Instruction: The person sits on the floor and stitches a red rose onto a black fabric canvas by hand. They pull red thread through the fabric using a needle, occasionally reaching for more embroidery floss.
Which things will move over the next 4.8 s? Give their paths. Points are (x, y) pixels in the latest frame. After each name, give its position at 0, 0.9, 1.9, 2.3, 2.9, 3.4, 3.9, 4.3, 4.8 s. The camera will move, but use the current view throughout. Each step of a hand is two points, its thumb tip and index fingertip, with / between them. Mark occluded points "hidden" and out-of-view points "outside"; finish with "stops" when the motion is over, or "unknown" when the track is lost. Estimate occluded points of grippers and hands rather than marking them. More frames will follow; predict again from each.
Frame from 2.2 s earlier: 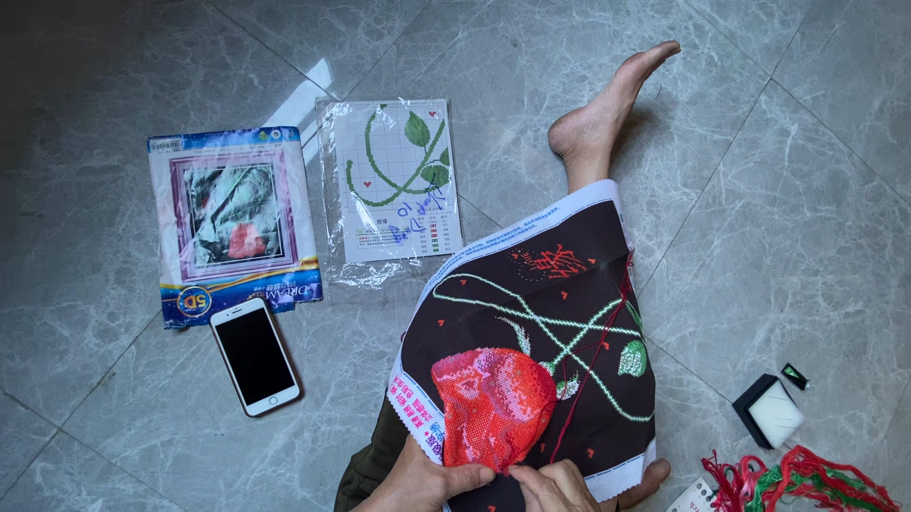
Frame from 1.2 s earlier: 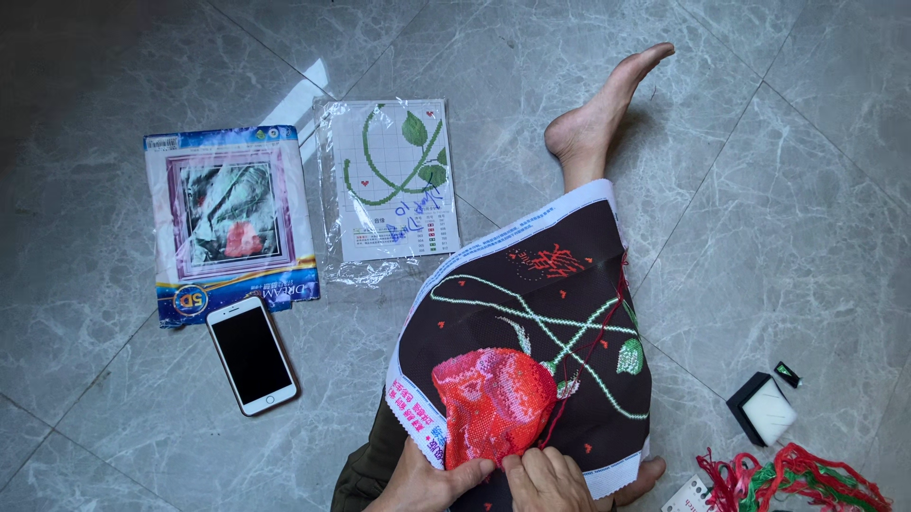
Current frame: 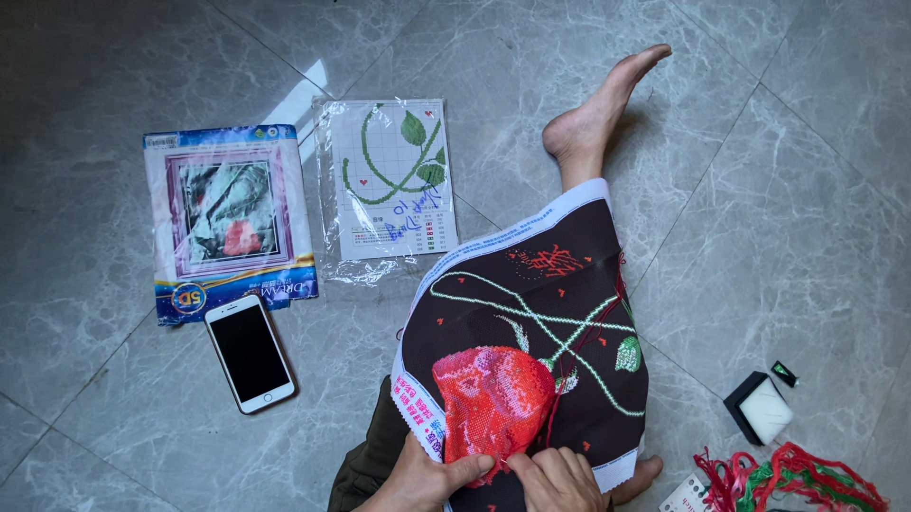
black cross-stitch canvas with red rose: (522, 354) (521, 354) (520, 353) (532, 354) (506, 317) stops
needle with red thread: (504, 462) (509, 465) (513, 482) (612, 436) (681, 332) (529, 487) (532, 458) stops
left hand: (493, 457)/(480, 409) (495, 463)/(479, 412) (435, 439)/(436, 419) (479, 416)/(494, 410) (511, 410)/(505, 393) (520, 448)/(514, 425) stops
right hand: (524, 454)/(509, 453) (505, 467)/(512, 460) (527, 490)/(518, 492) (618, 447)/(621, 441) (696, 337)/(697, 334) outside/(530, 496) (548, 467)/(534, 455) (548, 464)/(535, 452) (552, 470)/(534, 452)

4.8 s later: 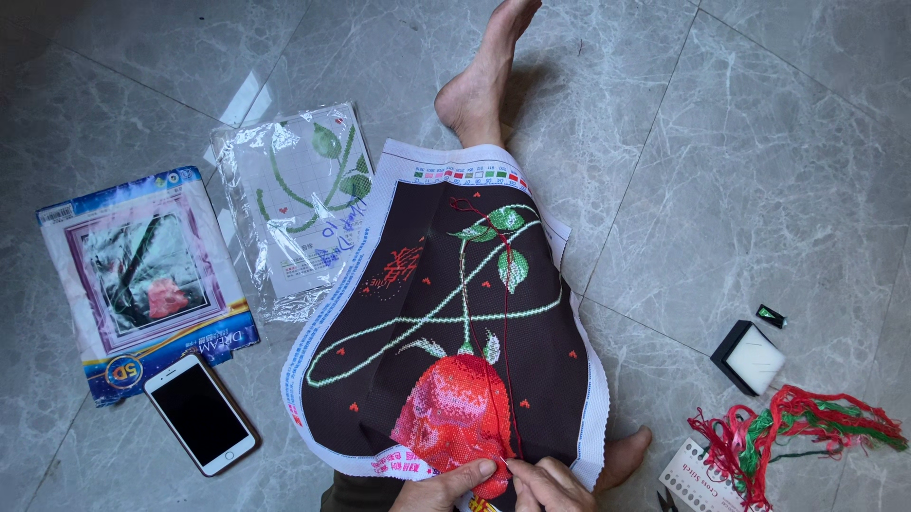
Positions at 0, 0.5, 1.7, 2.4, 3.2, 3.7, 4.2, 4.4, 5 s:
right hand: (530, 475)/(507, 462) (530, 478)/(507, 461) (529, 470)/(507, 463) (524, 462)/(508, 458) (510, 472)/(508, 457) (518, 464)/(509, 456) stops

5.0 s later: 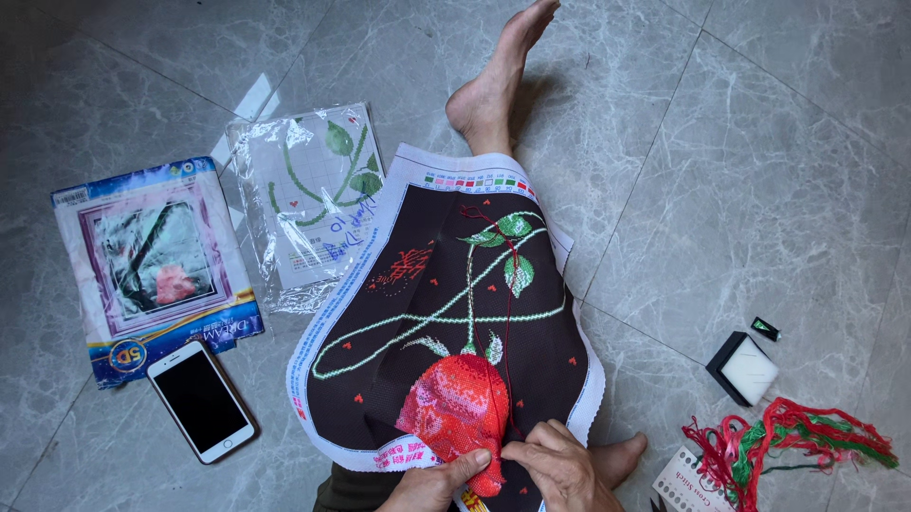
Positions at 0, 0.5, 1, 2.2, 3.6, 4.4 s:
needle with red thread: (501, 452) (501, 454) (504, 453) (382, 445) (535, 337) (496, 417)
left hand: (489, 454)/(485, 451) (489, 451)/(493, 449) (490, 452)/(494, 446) (494, 445)/(500, 430) (484, 446)/(488, 437) (481, 450)/(487, 426)
right hand: (519, 461)/(500, 449) (518, 462)/(501, 449) (514, 461)/(506, 451) outside/(401, 475) (536, 330)/(555, 348) (508, 438)/(492, 413)

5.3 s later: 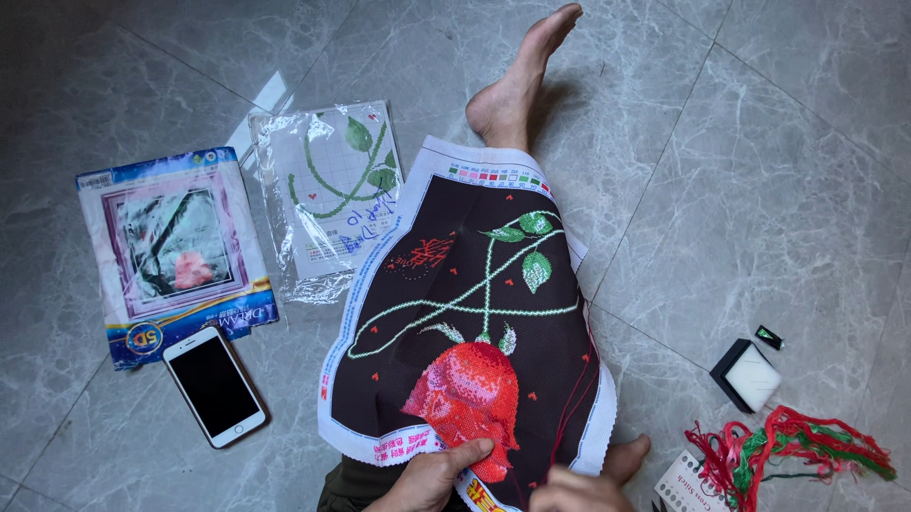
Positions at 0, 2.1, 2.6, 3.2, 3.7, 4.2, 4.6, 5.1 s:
needle with red thread: (541, 486) hidden hidden (545, 490) (543, 480) (523, 468) (513, 461) (512, 458)
left hand: (492, 442)/(496, 431) (494, 439)/(502, 430) (503, 459)/(501, 446) (502, 454)/(500, 458) (505, 459)/(500, 464) (506, 462)/(504, 461) (487, 509)/(494, 452) (493, 467)/(504, 465)

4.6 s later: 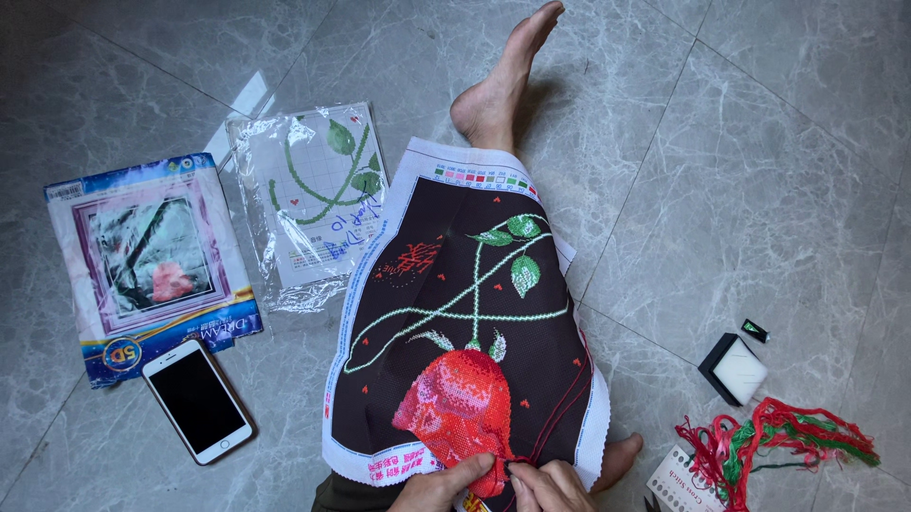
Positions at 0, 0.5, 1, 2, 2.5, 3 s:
left hand: outside/(488, 455) (487, 471)/(497, 467) (490, 460)/(494, 453) stops

